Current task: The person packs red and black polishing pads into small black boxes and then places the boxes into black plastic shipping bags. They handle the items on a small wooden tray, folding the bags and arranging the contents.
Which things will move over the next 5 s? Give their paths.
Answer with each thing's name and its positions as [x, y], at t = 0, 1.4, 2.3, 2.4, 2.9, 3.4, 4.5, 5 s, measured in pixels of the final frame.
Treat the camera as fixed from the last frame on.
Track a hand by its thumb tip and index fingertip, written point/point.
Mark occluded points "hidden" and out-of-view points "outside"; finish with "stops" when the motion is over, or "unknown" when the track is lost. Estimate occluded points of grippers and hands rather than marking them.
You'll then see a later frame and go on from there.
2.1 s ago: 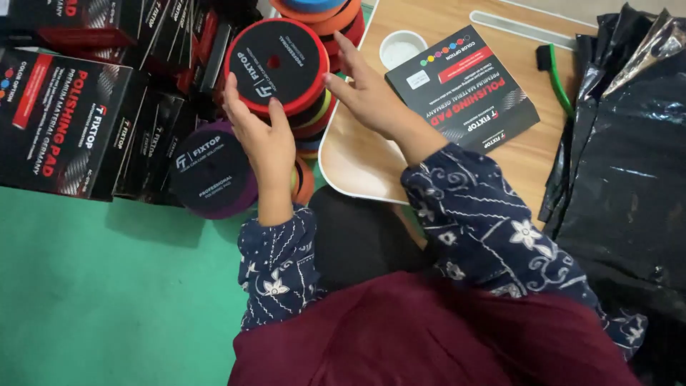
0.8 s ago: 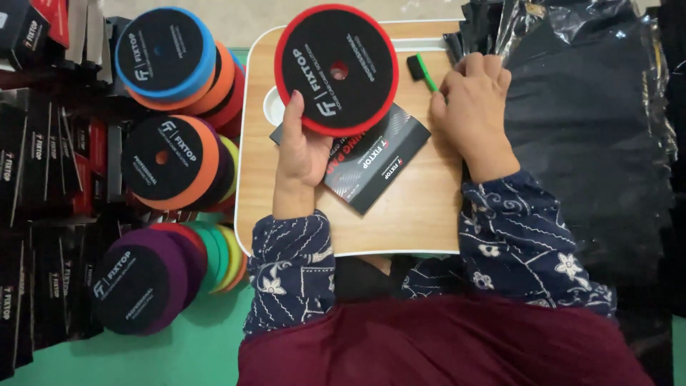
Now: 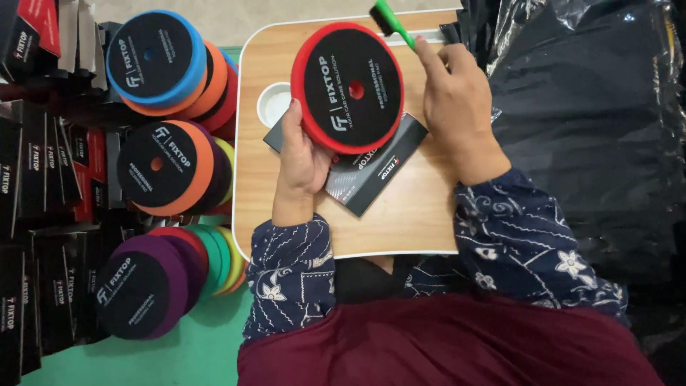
red and black polishing pad: [349, 89] [310, 72] [283, 67] [285, 70] [304, 74] [345, 90] [364, 87] [335, 77]
green brush: [401, 30] [345, 106] [343, 111] [353, 88] [373, 64] [388, 47] [425, 51] [362, 74]
left hand: [295, 99]/[326, 83] [256, 100]/[286, 68] [238, 107]/[272, 68] [237, 107]/[259, 69] [251, 107]/[274, 70] [285, 105]/[319, 78] [297, 103]/[324, 77] [282, 105]/[305, 75]
right hand: [437, 66]/[420, 38] [378, 115]/[358, 107] [381, 122]/[358, 110] [400, 112]/[371, 91] [417, 97]/[390, 69] [423, 88]/[405, 55] [424, 77]/[423, 44] [408, 96]/[384, 80]

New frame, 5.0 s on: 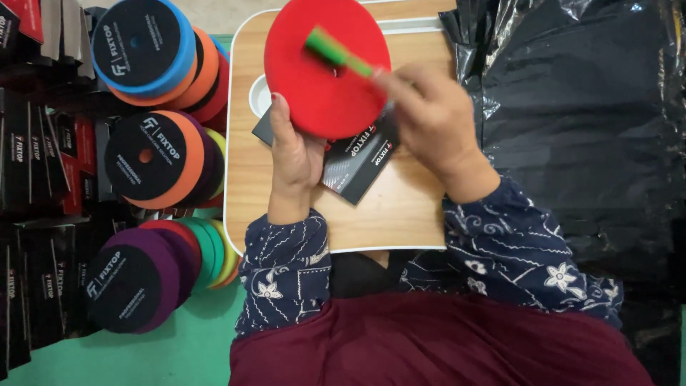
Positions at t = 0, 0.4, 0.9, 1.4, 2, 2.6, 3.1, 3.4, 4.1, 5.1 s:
red and black polishing pad: [329, 68] [345, 74] [305, 61] [300, 61] [366, 39] [394, 27] [586, 67] [432, 151] [359, 159] [347, 181]
green brush: [356, 64] [344, 79] [339, 86] [419, 67] [435, 124] [459, 209] stops
black polishing pad box: [343, 148] [343, 148] [343, 148] [343, 148] [343, 148] [355, 155] [367, 195] [369, 205] [361, 226] [356, 205]
left hand: [273, 97]/[298, 65] [295, 101]/[319, 74] [249, 99]/[272, 58] [235, 97]/[261, 55] [321, 152]/[285, 94] [325, 185]/[323, 165] [273, 144]/[258, 153] [275, 144]/[275, 121] [265, 193]/[279, 141] [276, 172]/[278, 131]
right hand: [404, 88]/[379, 71] [388, 101]/[365, 86] [378, 107]/[360, 87] [441, 94]/[436, 85] [404, 79]/[404, 47] [428, 68]/[426, 59] outside/[666, 61] [547, 156]/outside [439, 141]/[425, 117] [371, 193]/[347, 159]

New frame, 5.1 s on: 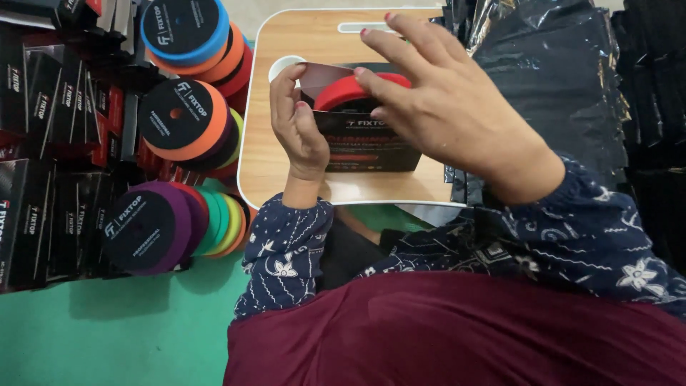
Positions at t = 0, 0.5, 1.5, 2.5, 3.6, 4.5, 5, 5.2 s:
black polishing pad box: [362, 129] [367, 123] [366, 117] [370, 106] [400, 135] stops
black plastic bag: hidden hidden hidden hidden [525, 95] [528, 50] [537, 56] [539, 62]
left hand: [299, 105]/[303, 72] [300, 106]/[299, 72] [305, 91]/[315, 83] [320, 82]/[306, 77] [453, 57]/[453, 39] [437, 7]/outside outside outside
right hand: [376, 109]/[361, 73] [413, 82]/[420, 40] [415, 82]/[407, 76] [418, 68]/[427, 30] [519, 64]/[530, 30] outside outside [666, 27]/[655, 41]

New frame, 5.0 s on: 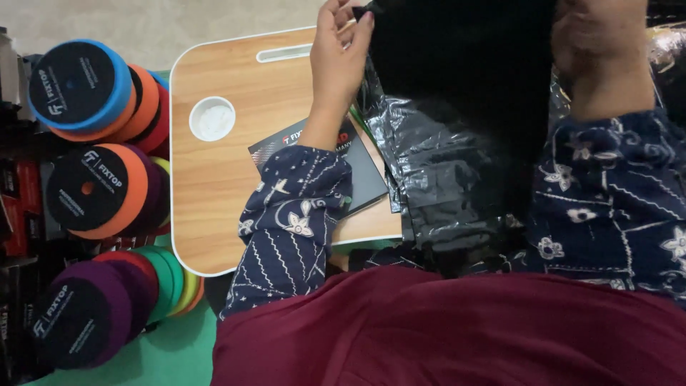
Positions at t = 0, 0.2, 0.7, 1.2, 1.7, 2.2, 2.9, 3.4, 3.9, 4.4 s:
black polishing pad box: [338, 163] [338, 163] [338, 163] hidden hidden hidden [455, 90] [435, 106] [432, 112] [432, 112]
black plastic bag: [461, 64] [466, 68] [272, 120] [279, 166] [280, 161] [293, 161] [266, 117] [256, 122] [257, 132] [253, 134]
left hand: [368, 19]/outside [359, 17]/[352, 3] [138, 107]/[99, 88] [287, 196]/[270, 161] [288, 199]/[269, 163] [293, 196]/[276, 162] [267, 142]/[255, 111] [311, 174]/[309, 170] [297, 174]/[303, 179] [280, 176]/[283, 176]
right hand: outside [593, 8]/[584, 24] [418, 35]/[419, 41] [382, 124]/[372, 117] [349, 99]/[360, 110] [359, 91]/[358, 86] [513, 104]/[523, 91] [474, 114]/[482, 92] [329, 172]/[321, 159] [326, 181]/[335, 174]

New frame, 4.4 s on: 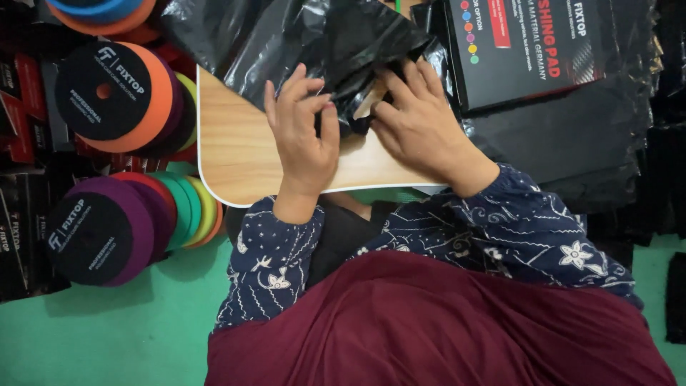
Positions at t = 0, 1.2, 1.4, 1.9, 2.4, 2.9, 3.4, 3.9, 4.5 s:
black polishing pad box: [523, 47] [523, 47] [523, 47] [515, 39] [499, 54] [441, 138] [416, 115] [415, 89] [426, 82]
black plastic bag: [298, 48] [286, 45] [287, 45] [287, 38] [283, 44] [287, 48] [283, 54] [274, 59] [275, 62]
left hand: [325, 105]/[329, 105] [333, 137]/[333, 130] [322, 134]/[332, 125] [324, 138]/[332, 134] [317, 135]/[320, 114] [325, 148]/[327, 106] [337, 148]/[341, 116] [329, 159]/[344, 111] [347, 152]/[360, 112]
right hand: [371, 119]/[383, 112] [351, 143]/[348, 116] [356, 140]/[349, 113] [540, 42]/outside [546, 44]/[556, 21] [493, 144]/[509, 80] [467, 111]/[481, 66] [468, 90]/[489, 50] [474, 83]/[498, 39]

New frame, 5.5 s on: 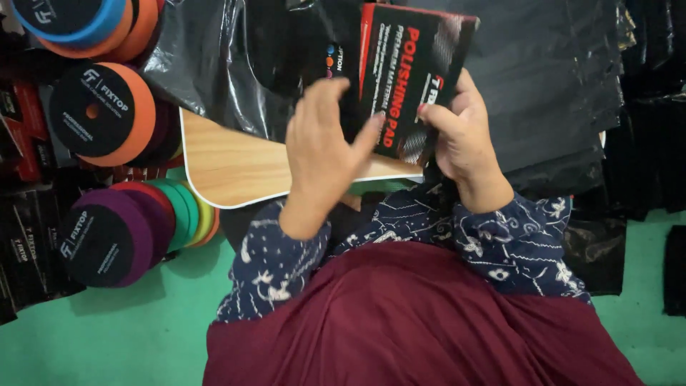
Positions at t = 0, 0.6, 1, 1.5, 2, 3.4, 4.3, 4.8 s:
black polishing pad box: [402, 84] [407, 114] [398, 119] [402, 122] [413, 117] hidden hidden hidden
black plastic bag: [257, 64] [261, 65] [263, 68] [268, 60] [319, 63] [280, 82] stops
left hand: [377, 116]/[345, 85] [364, 65]/[356, 71] [361, 65]/[352, 74] [356, 68]/[348, 76] [400, 111]/[386, 102] [312, 186]/[284, 137] [353, 160]/[360, 126] [357, 166]/[371, 132]
right hand: [418, 106]/[428, 70] [427, 132]/[409, 91] [412, 138]/[406, 99] [407, 152]/[405, 104] [415, 122]/[418, 95] [403, 115]/[393, 107] [351, 192]/[361, 178] [338, 174]/[350, 173]

